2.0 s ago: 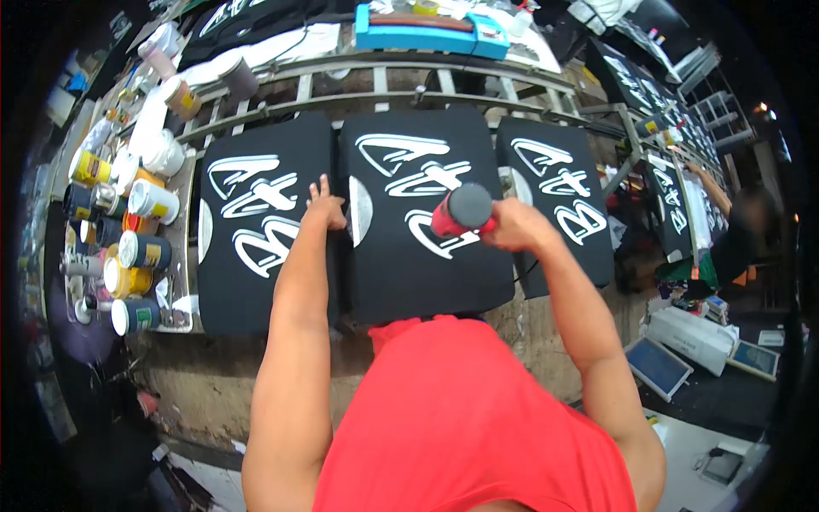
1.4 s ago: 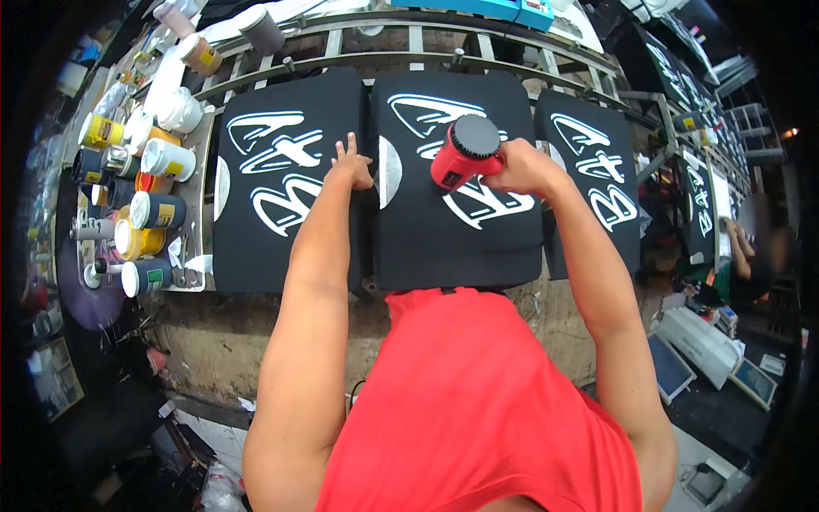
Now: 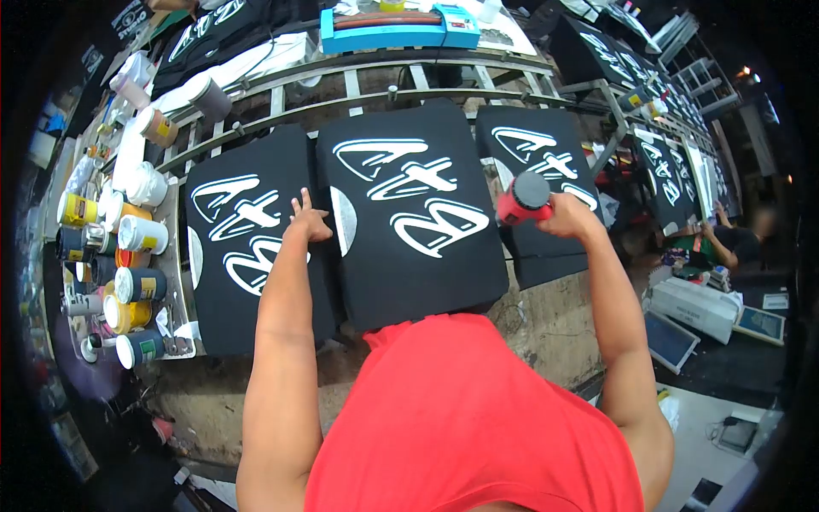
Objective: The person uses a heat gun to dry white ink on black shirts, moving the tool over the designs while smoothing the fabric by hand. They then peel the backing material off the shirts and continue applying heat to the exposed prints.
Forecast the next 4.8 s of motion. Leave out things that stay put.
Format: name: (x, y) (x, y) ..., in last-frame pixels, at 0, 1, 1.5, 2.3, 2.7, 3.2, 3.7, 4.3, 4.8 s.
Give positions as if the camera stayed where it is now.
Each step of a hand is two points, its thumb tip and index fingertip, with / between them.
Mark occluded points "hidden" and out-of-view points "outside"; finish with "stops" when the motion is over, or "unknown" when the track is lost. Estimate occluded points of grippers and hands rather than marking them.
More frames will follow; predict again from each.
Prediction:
red and black heat gun: (525, 201) (444, 185) (407, 185) (501, 193) (583, 216) (695, 307) (693, 273) (674, 216) (630, 155)
left hand: (323, 231)/(326, 209) (322, 231)/(327, 208) (320, 230)/(327, 208) (327, 231)/(327, 209) (325, 230)/(324, 208) (314, 222)/(318, 204) (359, 209)/(351, 187) (484, 201)/(481, 167) (475, 179)/(470, 159)
right hand: (540, 222)/(541, 202) (463, 204)/(466, 189) (429, 205)/(431, 189) (515, 214)/(517, 201) (581, 244)/(585, 227) (686, 326)/(694, 321) (692, 292)/(695, 280) (676, 232)/(678, 221) (637, 173)/(636, 165)

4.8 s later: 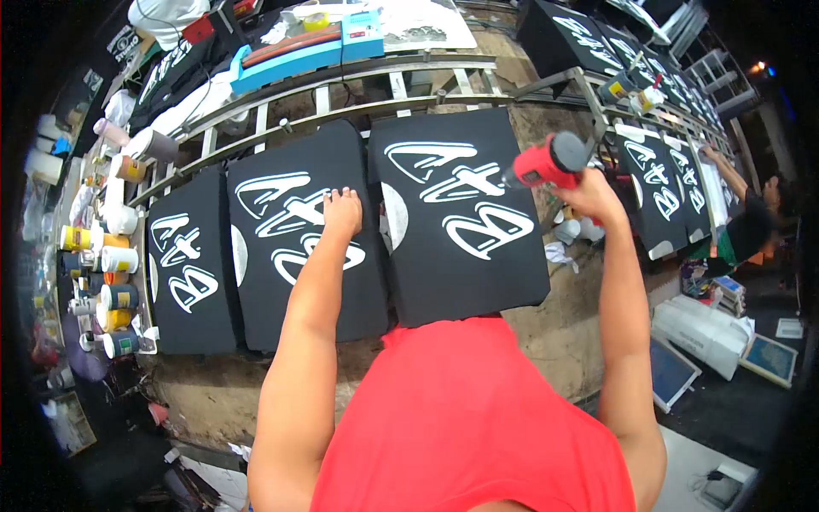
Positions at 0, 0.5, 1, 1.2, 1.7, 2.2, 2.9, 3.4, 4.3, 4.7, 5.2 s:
red and black heat gun: (549, 163) (491, 115) (464, 108) (455, 107) (418, 103) (385, 114) (449, 108) (494, 110) (447, 112) (408, 110) (408, 126)
right hand: (558, 188)/(563, 175) (506, 131)/(512, 125) (484, 125)/(485, 115) (473, 122)/(474, 113) (438, 121)/(444, 110) (408, 126)/(405, 112) (472, 126)/(472, 113) (511, 126)/(512, 112) (466, 130)/(468, 117) (428, 126)/(428, 113) (433, 141)/(430, 127)

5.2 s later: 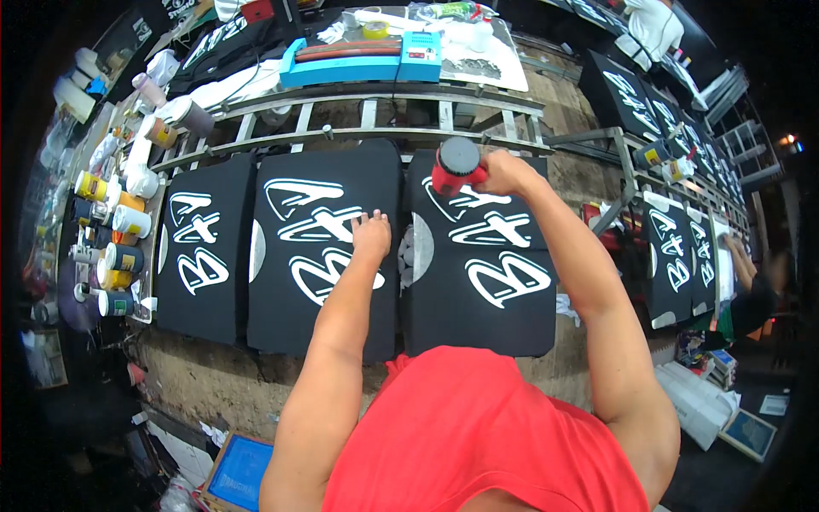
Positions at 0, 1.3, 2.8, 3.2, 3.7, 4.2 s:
red and black heat gun: (456, 166) (533, 172) (528, 184) (476, 181) (557, 200) (577, 223)
right hand: (477, 188)/(476, 172) (553, 189)/(554, 175) (541, 205)/(545, 191) (485, 206)/(491, 189) (565, 222)/(571, 208) (585, 246)/(586, 230)

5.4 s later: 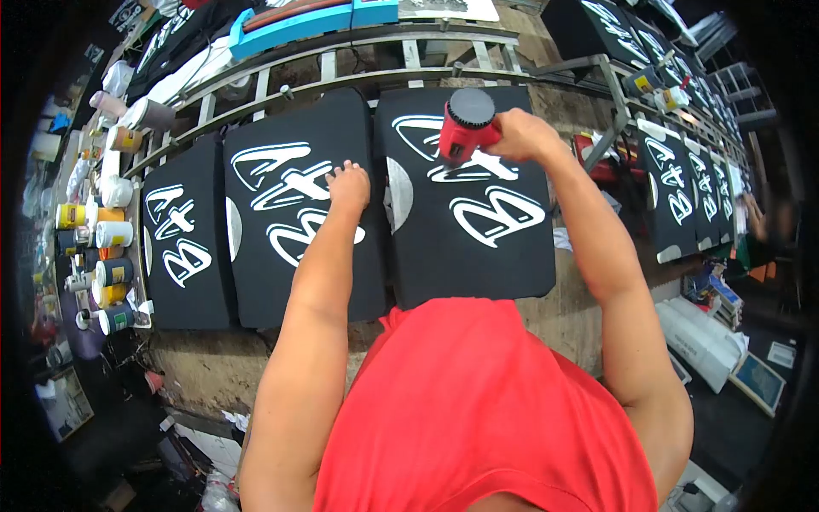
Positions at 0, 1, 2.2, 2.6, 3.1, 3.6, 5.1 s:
red and black heat gun: (466, 127) (550, 128) (456, 147) (519, 149) (566, 166) (578, 200) (465, 220)
right hand: (486, 148)/(489, 131) (562, 148)/(571, 136) (474, 172)/(479, 155) (531, 172)/(540, 159) (576, 189)/(583, 174) (588, 221)/(592, 203) (488, 235)/(493, 216)

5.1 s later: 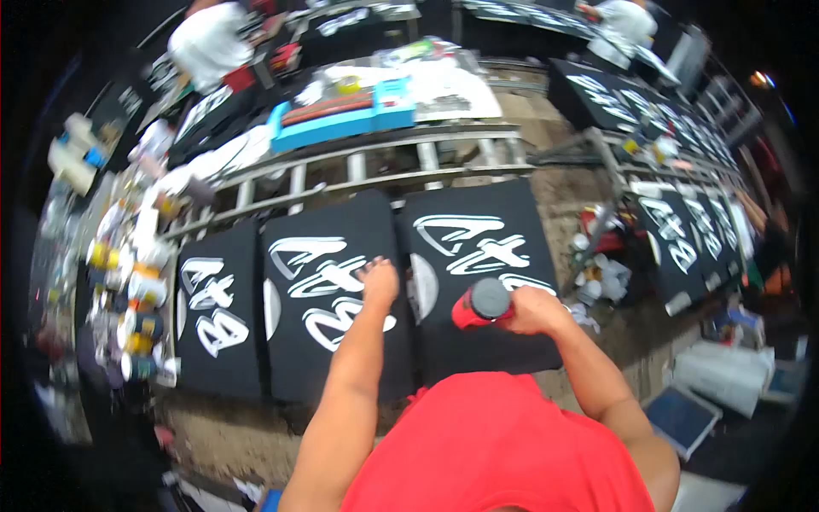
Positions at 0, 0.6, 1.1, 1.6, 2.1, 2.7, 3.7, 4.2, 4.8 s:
red and black heat gun: (482, 305) (585, 284) (525, 307) (524, 299) (578, 291) (574, 273) (579, 279) (571, 271) (547, 309)
left hand: (388, 270)/(386, 263) (390, 294)/(384, 258) (387, 281)/(384, 261) (396, 294)/(384, 259) stops
right hand: (502, 315)/(505, 299) (594, 307)/(602, 289) (532, 326)/(540, 310) (540, 319)/(544, 305) (583, 307)/(582, 293) (579, 291)/(584, 279) (586, 300)/(590, 284) (579, 288)/(580, 273) (557, 326)/(556, 310)

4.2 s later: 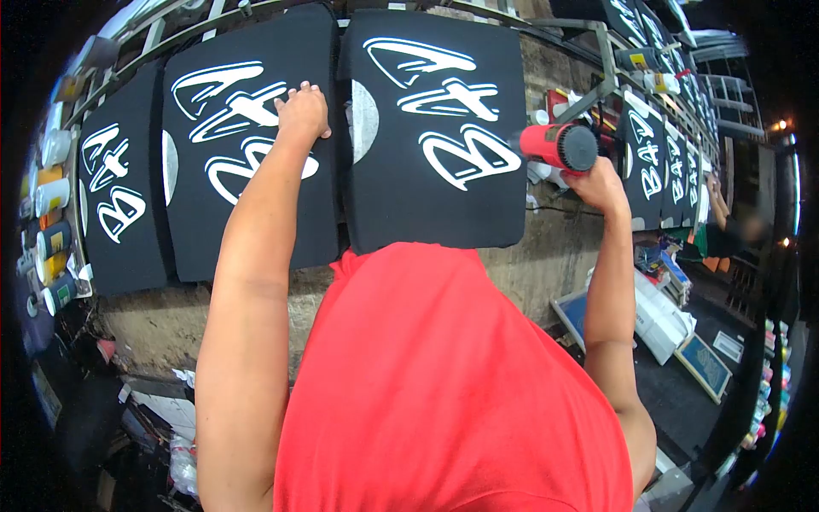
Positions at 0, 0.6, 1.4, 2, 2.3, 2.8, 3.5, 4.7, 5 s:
red and black heat gun: (558, 147) (523, 183) (618, 270) (620, 258) (617, 250) (585, 173) (570, 138) (490, 113) (466, 110)
left hand: (320, 129)/(313, 87) (321, 131)/(315, 89) (476, 176)/(470, 143) (477, 182)/(468, 146) (479, 184)/(472, 148) (466, 174)/(459, 143) (419, 164)/(414, 136) (412, 158)/(400, 131) (409, 158)/(396, 132)
right hand: (564, 171)/(568, 154) (533, 208)/(534, 188) (607, 279)/(611, 278) (609, 269)/(611, 269) (606, 263)/(611, 260) (594, 193)/(594, 177) (581, 162)/(581, 149) (519, 137)/(516, 121) (491, 134)/(491, 116)

